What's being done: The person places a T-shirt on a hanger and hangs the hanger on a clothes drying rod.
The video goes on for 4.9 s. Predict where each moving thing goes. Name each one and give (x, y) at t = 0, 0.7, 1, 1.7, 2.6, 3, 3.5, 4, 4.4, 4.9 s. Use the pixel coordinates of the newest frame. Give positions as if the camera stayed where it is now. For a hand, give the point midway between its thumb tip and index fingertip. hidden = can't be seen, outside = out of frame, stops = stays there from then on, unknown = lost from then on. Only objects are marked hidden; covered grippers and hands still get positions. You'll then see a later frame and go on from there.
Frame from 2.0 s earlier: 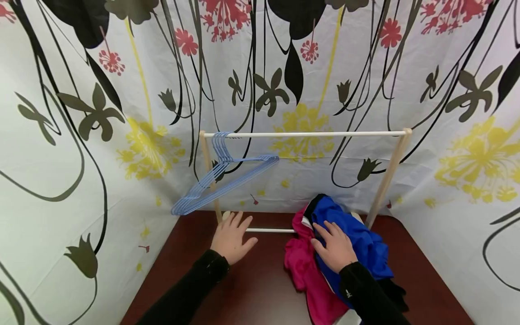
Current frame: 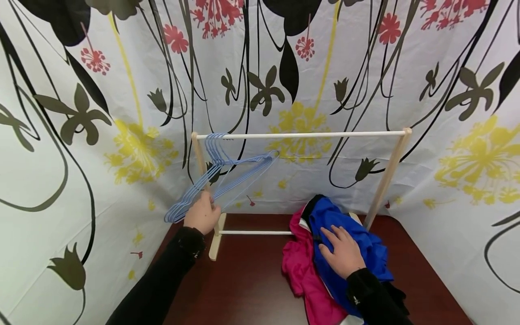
blue T-shirt: (357, 242) (357, 242) (357, 242) (357, 242) (343, 259) (340, 254) (339, 257) stops
light blue wire hanger: (230, 179) (241, 180) (243, 181) (260, 192) (278, 213) (280, 215) (281, 216) (280, 223) stops
left hand: (217, 205) (231, 204) (231, 207) (243, 220) (257, 242) (258, 245) (257, 246) stops
right hand: (325, 239) (330, 241) (331, 242) (337, 245) (321, 214) (320, 218) (330, 211) (335, 209) stops

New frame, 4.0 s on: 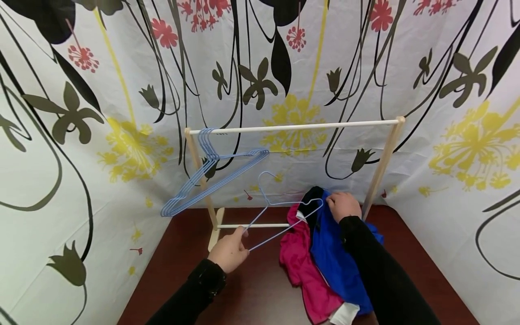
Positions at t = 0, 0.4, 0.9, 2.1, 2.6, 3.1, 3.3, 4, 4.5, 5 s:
light blue wire hanger: (275, 217) (276, 218) (277, 216) (293, 210) (301, 210) (306, 213) (307, 212) (314, 209) (322, 210) (329, 208)
left hand: (250, 244) (251, 244) (250, 241) (269, 235) (276, 233) (284, 236) (285, 233) (318, 258) (301, 261) (282, 258)
right hand: (331, 201) (332, 201) (330, 202) (313, 194) (302, 195) (305, 203) (308, 202) (316, 198) (327, 195) (336, 192)

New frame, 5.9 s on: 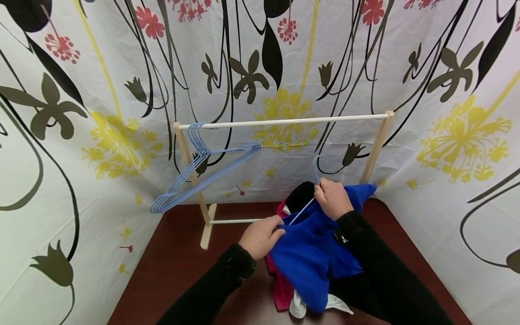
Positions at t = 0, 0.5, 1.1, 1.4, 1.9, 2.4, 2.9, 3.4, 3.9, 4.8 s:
blue T-shirt: (315, 244) (311, 248) (312, 248) (314, 246) (314, 246) (317, 253) (337, 244) (352, 230) (361, 220) (360, 221)
light blue wire hanger: (318, 205) (309, 207) (312, 208) (312, 205) (311, 204) (325, 204) (342, 192) (353, 167) (367, 164) (369, 160)
left hand: (287, 231) (301, 217) (297, 229) (293, 231) (294, 229) (312, 239) (334, 236) (351, 203) (366, 189) (360, 212)
right hand: (324, 191) (312, 198) (314, 197) (328, 194) (331, 188) (329, 189) (345, 169) (359, 154) (367, 154) (383, 167)

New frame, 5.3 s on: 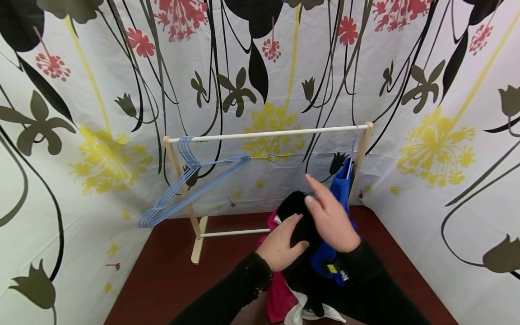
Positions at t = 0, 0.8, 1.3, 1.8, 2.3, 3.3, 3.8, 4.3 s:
light blue wire hanger: hidden hidden hidden hidden (203, 180) (214, 180) (218, 177) (212, 175)
left hand: (307, 229) (239, 237) (191, 199) (182, 193) (185, 199) (199, 197) (204, 199) (203, 198)
right hand: (312, 186) (297, 235) (300, 238) (303, 239) (304, 239) (306, 241) stops

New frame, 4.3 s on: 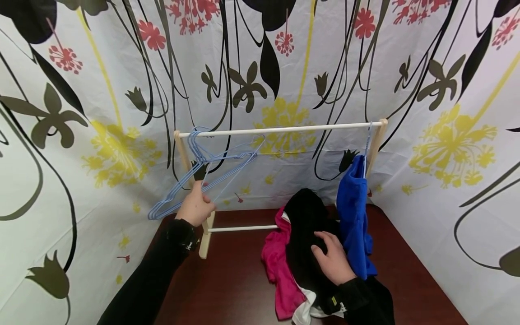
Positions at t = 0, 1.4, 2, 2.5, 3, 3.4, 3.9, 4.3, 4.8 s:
light blue wire hanger: (222, 172) (253, 210) (257, 219) (258, 220) (259, 220) (261, 219) (265, 217) (268, 216) (275, 216)
left hand: (213, 194) (238, 232) (240, 240) (241, 240) (241, 242) (243, 240) (246, 239) (249, 237) (255, 236)
right hand: (318, 240) (299, 210) (302, 211) (312, 208) (311, 199) (311, 200) (308, 196) (304, 196) (291, 199)

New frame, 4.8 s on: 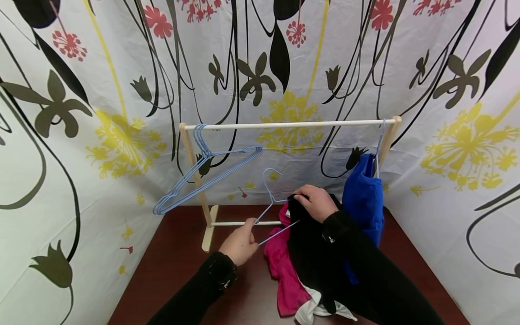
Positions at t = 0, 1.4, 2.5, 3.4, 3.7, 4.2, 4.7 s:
light blue wire hanger: (280, 214) (298, 209) (312, 204) (316, 206) (316, 207) (311, 211) (308, 213)
left hand: (260, 233) (291, 244) (278, 251) (257, 243) (260, 235) (274, 223) (287, 222)
right hand: (298, 197) (301, 199) (320, 192) (327, 195) (327, 197) (316, 201) (310, 203)

